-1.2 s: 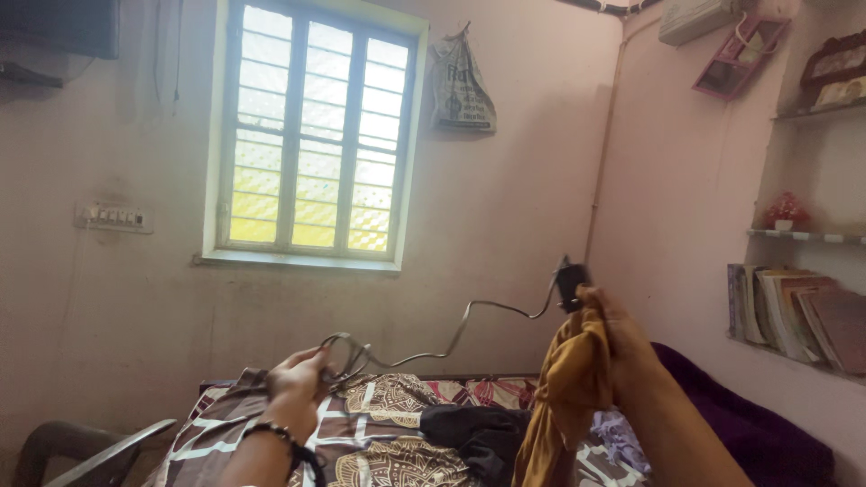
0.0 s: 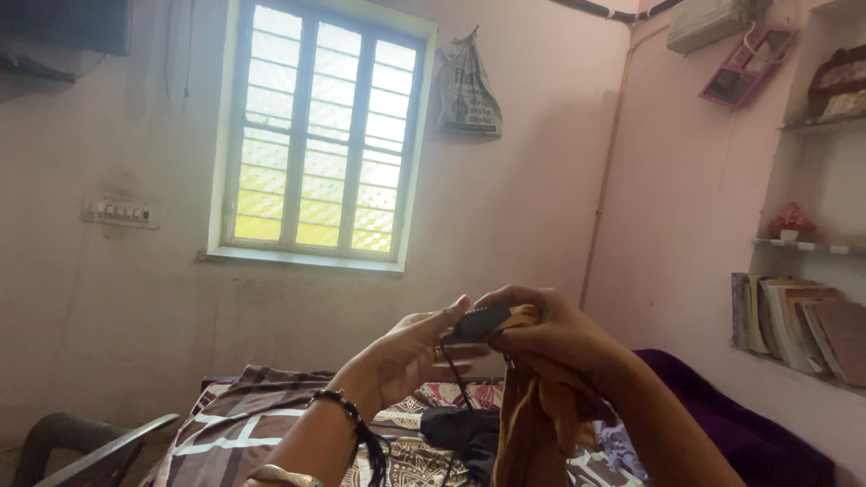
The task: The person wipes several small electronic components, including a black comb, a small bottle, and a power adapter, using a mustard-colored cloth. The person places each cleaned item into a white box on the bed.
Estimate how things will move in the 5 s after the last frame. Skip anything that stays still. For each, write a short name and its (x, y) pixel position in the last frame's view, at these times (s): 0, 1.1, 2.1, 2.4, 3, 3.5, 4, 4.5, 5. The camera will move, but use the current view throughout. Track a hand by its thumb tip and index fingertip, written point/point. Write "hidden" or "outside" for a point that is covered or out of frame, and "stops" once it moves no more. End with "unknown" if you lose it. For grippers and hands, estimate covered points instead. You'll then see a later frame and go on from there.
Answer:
black power adapter with cord: (482, 322) (496, 316) (538, 290) (571, 304) (507, 275) (510, 256) (572, 269) (556, 224) (598, 236)
mustard-colored cloth: (539, 399) (517, 367) (552, 345) (591, 348) (598, 311) (544, 336) (597, 343) (587, 305) (619, 317)
left hand: (461, 298)/(481, 324) (505, 276)/(522, 269) (547, 259)/(561, 285) (576, 258)/(600, 295) (530, 269)/(504, 260) (525, 266)/(512, 222) (608, 296)/(591, 240) (524, 198)/(506, 168) (580, 215)/(558, 189)
right hand: (493, 344)/(481, 311) (527, 246)/(512, 245) (585, 228)/(556, 243) (628, 208)/(602, 250) (650, 205)/(629, 238) (537, 211)/(514, 221) (584, 246)/(562, 233) (623, 185)/(552, 167) (649, 190)/(599, 200)

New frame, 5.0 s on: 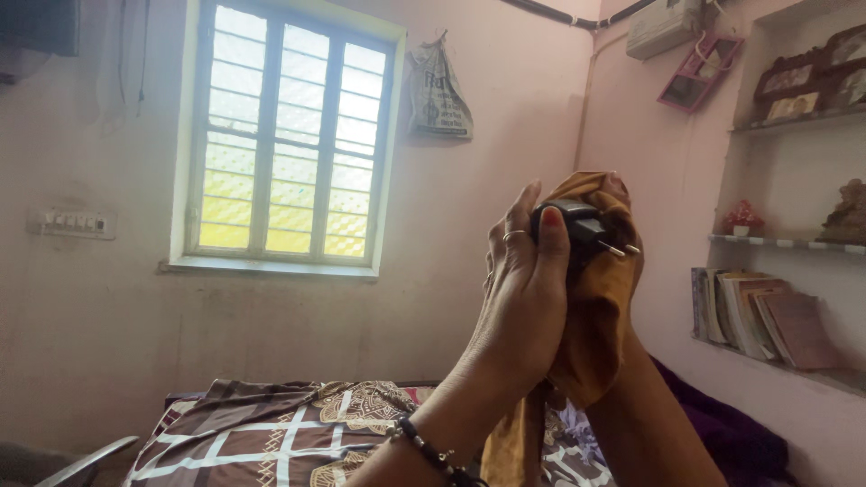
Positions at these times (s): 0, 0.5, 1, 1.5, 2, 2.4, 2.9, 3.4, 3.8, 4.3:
black power adapter with cord: (570, 230) (543, 258) (503, 264) (466, 241) (541, 264) (463, 238) (504, 211) (553, 241) (528, 210) (528, 235)
mustard-colored cloth: (593, 311) (558, 331) (529, 321) (494, 327) (563, 334) (523, 315) (552, 301) (567, 335) (556, 314) (544, 323)
left hand: (550, 209)/(530, 184) (529, 216)/(537, 215) (479, 230)/(490, 235) (471, 223)/(479, 229) (561, 239)/(554, 241) (475, 205)/(456, 214) (526, 208)/(497, 165) (594, 266)/(564, 184) (553, 203)/(530, 190) (501, 170)/(555, 211)
right hand: (617, 184)/(570, 195) (562, 190)/(530, 209) (544, 209)/(516, 236) (490, 224)/(469, 233) (556, 204)/(536, 212) (510, 203)/(493, 212) (526, 180)/(500, 210) (562, 185)/(535, 186) (603, 162)/(565, 192) (606, 157)/(570, 203)

